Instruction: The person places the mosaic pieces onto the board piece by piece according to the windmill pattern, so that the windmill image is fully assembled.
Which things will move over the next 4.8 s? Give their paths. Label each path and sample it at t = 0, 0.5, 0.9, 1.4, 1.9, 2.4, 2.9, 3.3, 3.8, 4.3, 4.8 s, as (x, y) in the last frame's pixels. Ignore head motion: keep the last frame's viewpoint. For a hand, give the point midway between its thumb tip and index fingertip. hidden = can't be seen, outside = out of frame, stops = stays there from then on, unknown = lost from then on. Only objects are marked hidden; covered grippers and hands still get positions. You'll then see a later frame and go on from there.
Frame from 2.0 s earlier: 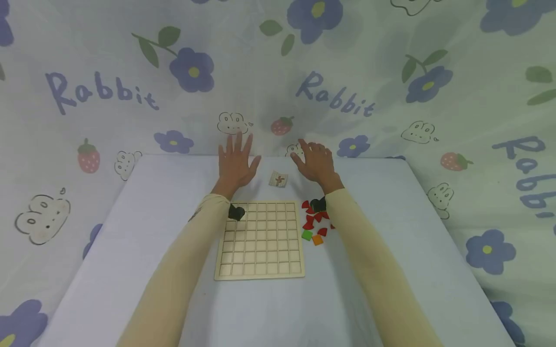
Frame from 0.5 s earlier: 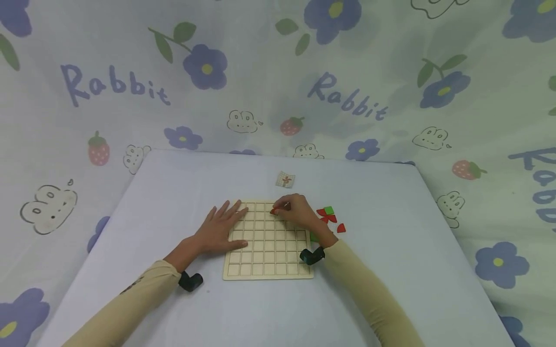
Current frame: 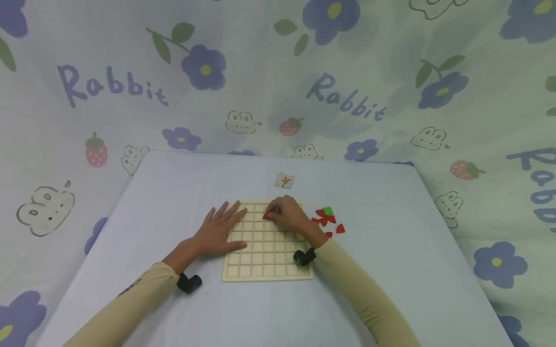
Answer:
red quarter-circle mosaic piece: (320, 212) (320, 212) (320, 212) (320, 212) (321, 213) (323, 214) (309, 213) (285, 217) (269, 225) stops
right hand: (262, 215) (262, 218) (264, 219) (264, 219) (302, 214) (316, 218) (303, 216) (280, 221) (263, 227) (263, 231) (276, 229)

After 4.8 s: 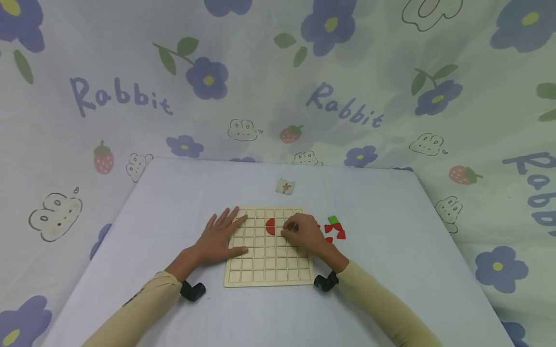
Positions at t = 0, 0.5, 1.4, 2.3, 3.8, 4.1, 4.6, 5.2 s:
red quarter-circle mosaic piece: (316, 227) (316, 227) (312, 225) (287, 225) (280, 232) stops
red quarter-circle mosaic piece: (328, 228) (328, 228) (328, 228) (328, 228) (328, 228) (328, 228) (325, 229) (315, 226)
right hand: (277, 233) (305, 228) (304, 230) (282, 225) (318, 237) (329, 236) (321, 233) (312, 227)

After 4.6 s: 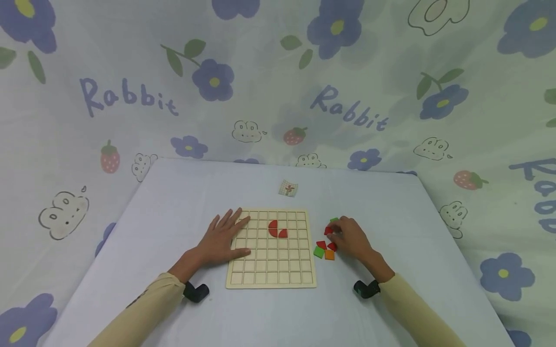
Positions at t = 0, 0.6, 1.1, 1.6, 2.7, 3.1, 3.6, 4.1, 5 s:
red quarter-circle mosaic piece: (328, 231) (319, 228) (320, 225) (296, 229) (292, 232) stops
right hand: (324, 235) (315, 229) (311, 228) (291, 227) (285, 235) (284, 236) (288, 233) (308, 244) (313, 254)

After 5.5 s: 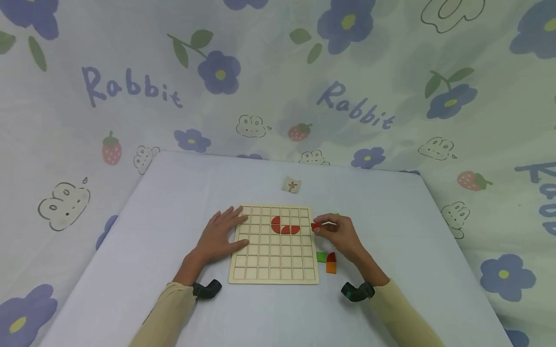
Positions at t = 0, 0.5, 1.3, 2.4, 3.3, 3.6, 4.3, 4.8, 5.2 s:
red quarter-circle mosaic piece: (315, 226) (301, 225) (284, 238) stops
red quarter-circle mosaic piece: (331, 257) (331, 257) (331, 257) (331, 257) (331, 257) (330, 257) (333, 237) (314, 229) (312, 230)
right hand: (309, 229) (293, 226) (278, 242) (282, 247) (315, 252) (323, 263) (327, 238) (313, 232) (306, 229)

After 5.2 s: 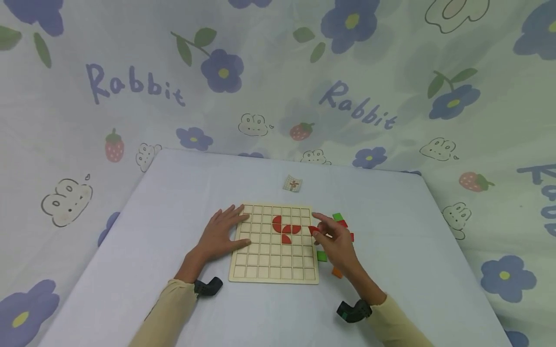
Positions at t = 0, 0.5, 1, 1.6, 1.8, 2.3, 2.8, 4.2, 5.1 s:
red quarter-circle mosaic piece: (314, 229) (303, 242) (297, 246) (286, 253) (285, 252) (285, 249) stops
red quarter-circle mosaic piece: (352, 236) (352, 236) (352, 236) (352, 236) (352, 236) (352, 236) (352, 236) (349, 237) (308, 226)
right hand: (308, 228) (300, 246) (290, 249) (282, 259) (280, 258) (279, 252) (277, 253) (342, 240) (302, 226)

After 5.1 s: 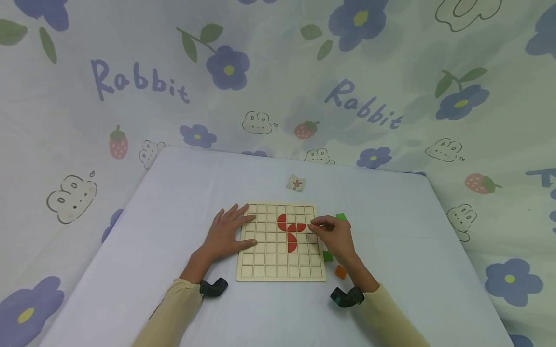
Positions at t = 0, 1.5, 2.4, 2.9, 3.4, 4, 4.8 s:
red quarter-circle mosaic piece: (313, 227) (281, 234) (274, 235) (281, 224) (278, 237) (277, 237) (282, 237)
right hand: (306, 226) (274, 237) (266, 237) (275, 228) (274, 237) (267, 240) (274, 244)

